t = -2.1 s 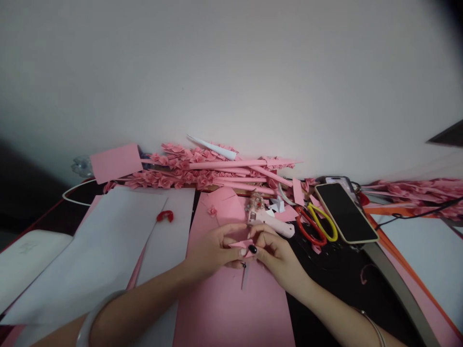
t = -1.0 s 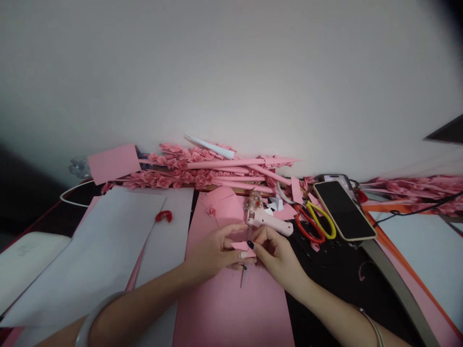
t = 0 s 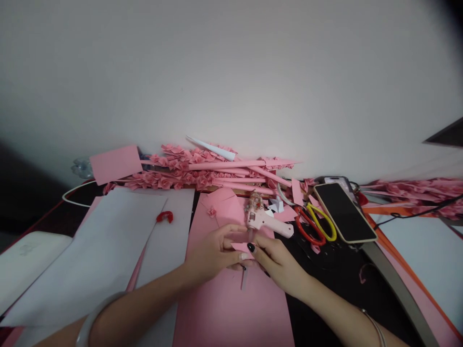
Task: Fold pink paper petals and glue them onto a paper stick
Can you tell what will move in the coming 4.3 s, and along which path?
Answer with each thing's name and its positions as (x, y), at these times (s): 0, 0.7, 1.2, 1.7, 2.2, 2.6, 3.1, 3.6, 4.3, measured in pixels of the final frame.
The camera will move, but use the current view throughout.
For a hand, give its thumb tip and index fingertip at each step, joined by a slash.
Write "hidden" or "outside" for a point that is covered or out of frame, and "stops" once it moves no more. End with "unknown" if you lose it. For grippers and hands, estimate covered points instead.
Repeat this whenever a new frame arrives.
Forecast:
small folded pink paper: (243, 250) (245, 247) (244, 246) (247, 237) (248, 247) (247, 248) (245, 245) (245, 244) (246, 256)
left hand: (250, 254)/(248, 233) (248, 252)/(248, 231) (249, 251)/(249, 231) (249, 247)/(252, 252) (249, 250)/(248, 262) (250, 248)/(250, 261) (247, 242)/(254, 251) (249, 247)/(251, 253) (253, 266)/(245, 254)
right hand: (250, 246)/(255, 261) (248, 250)/(252, 264) (251, 247)/(253, 269) (253, 243)/(253, 264) (256, 243)/(249, 243) (260, 247)/(247, 239) (261, 252)/(243, 241) (263, 246)/(255, 239) (251, 252)/(250, 267)

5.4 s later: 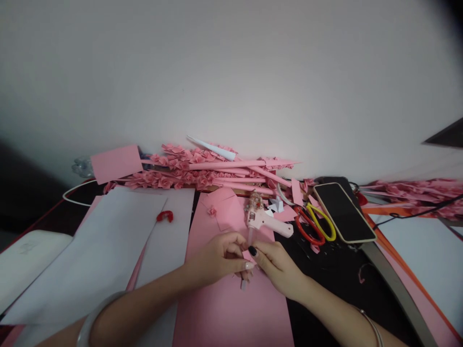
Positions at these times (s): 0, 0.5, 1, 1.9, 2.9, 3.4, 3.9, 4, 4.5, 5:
small folded pink paper: (248, 256) (248, 258) (246, 255) (244, 251) (246, 250) (247, 245) (245, 248) (244, 249) (241, 243) (245, 251)
left hand: (256, 266)/(245, 256) (255, 268)/(246, 262) (253, 264)/(248, 273) (244, 245)/(241, 262) (244, 253)/(246, 262) (245, 247)/(248, 255) (247, 245)/(252, 253) (247, 244)/(252, 251) (243, 237)/(248, 243) (250, 253)/(248, 260)
right hand: (252, 252)/(250, 271) (249, 253)/(253, 275) (251, 249)/(258, 267) (255, 249)/(240, 241) (258, 246)/(243, 238) (259, 243)/(246, 239) (257, 245)/(246, 243) (256, 245)/(246, 244) (260, 261)/(241, 237) (255, 248)/(253, 251)

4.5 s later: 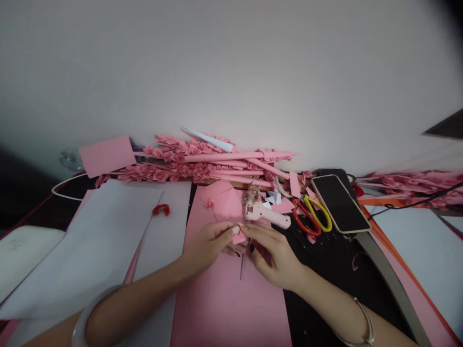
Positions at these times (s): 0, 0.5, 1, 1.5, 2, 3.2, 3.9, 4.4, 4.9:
small folded pink paper: (239, 235) (243, 243) (244, 249) (246, 242) (246, 238) (246, 236) (245, 246) stops
left hand: (241, 229)/(246, 235) (248, 245)/(245, 251) (250, 250)/(247, 256) (244, 237)/(247, 237) (243, 241)/(248, 231) (239, 233)/(242, 238) (246, 240)/(237, 262) (246, 241)/(235, 265) (246, 242)/(236, 266)
right hand: (258, 252)/(239, 229) (253, 240)/(251, 242) (249, 242)/(262, 257) (252, 239)/(263, 252) (250, 244)/(261, 256) (253, 239)/(256, 251) (250, 245)/(254, 259) stops

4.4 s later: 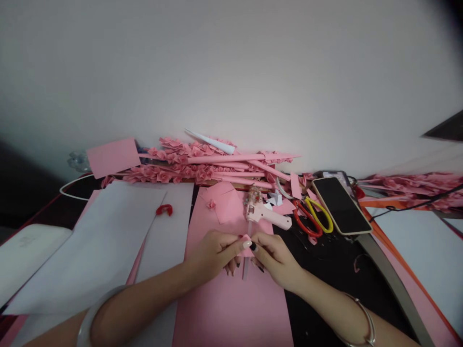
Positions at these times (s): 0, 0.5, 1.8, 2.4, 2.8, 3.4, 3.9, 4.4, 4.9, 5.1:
left hand: (247, 240)/(237, 264) (247, 242)/(237, 265) (247, 248)/(234, 264) (243, 237)/(236, 247) (243, 236)/(233, 256) (239, 239)/(244, 251) (238, 242)/(236, 256) (238, 241)/(240, 252) (242, 238)/(247, 244) (242, 238)/(247, 245)
right hand: (251, 245)/(255, 259) (250, 244)/(256, 260) (250, 252)/(253, 265) (255, 239)/(253, 261) (252, 237)/(259, 254) (250, 244)/(242, 232) (254, 248)/(246, 234) (258, 238)/(248, 232) (255, 237)/(245, 232) (254, 236)/(246, 234)

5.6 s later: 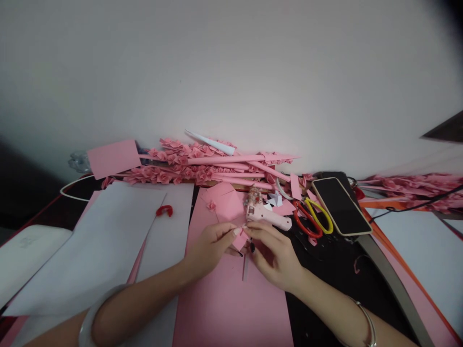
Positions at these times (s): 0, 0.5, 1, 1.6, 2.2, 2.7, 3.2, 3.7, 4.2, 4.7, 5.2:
small folded pink paper: (241, 239) (241, 240) (241, 237) (246, 251) (246, 237) (246, 237) (244, 237) (243, 239) (244, 235) (245, 241) (246, 243)
left hand: (242, 230)/(247, 239) (244, 232)/(247, 239) (245, 236)/(248, 239) (250, 250)/(243, 259) (242, 234)/(247, 239) (240, 235)/(242, 228) (235, 238)/(244, 234) (236, 236)/(242, 237) (236, 236)/(242, 234) (243, 233)/(239, 257) (245, 238)/(240, 260)
right hand: (256, 248)/(244, 233) (255, 252)/(240, 233) (259, 244)/(247, 230) (250, 244)/(256, 262) (255, 236)/(262, 251) (252, 241)/(258, 254) (251, 246)/(257, 257) (251, 251)/(256, 261) (254, 241)/(254, 251) (253, 244)/(253, 255) (253, 244)/(251, 254)

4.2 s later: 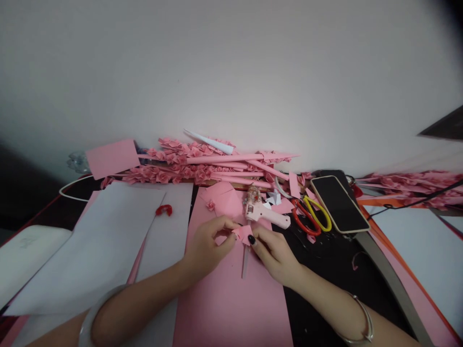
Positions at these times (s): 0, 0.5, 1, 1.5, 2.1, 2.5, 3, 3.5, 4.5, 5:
small folded pink paper: (243, 234) (244, 240) (245, 241) (244, 242) (245, 243) (245, 237) (244, 238) (246, 242) stops
left hand: (235, 235)/(241, 233) (242, 232)/(238, 255) (244, 236)/(239, 259) (244, 237)/(235, 261) (246, 238)/(247, 253) (246, 235)/(247, 246) (246, 238)/(247, 247) (248, 242)/(251, 248) (249, 250)/(243, 259) (249, 246)/(244, 258)
right hand: (253, 240)/(253, 249) (252, 243)/(252, 253) (252, 243)/(250, 252) (251, 243)/(255, 255) (252, 239)/(260, 253) (247, 244)/(251, 239) (248, 241)/(253, 241) (254, 234)/(259, 243) (248, 239)/(255, 247) (251, 235)/(257, 242)

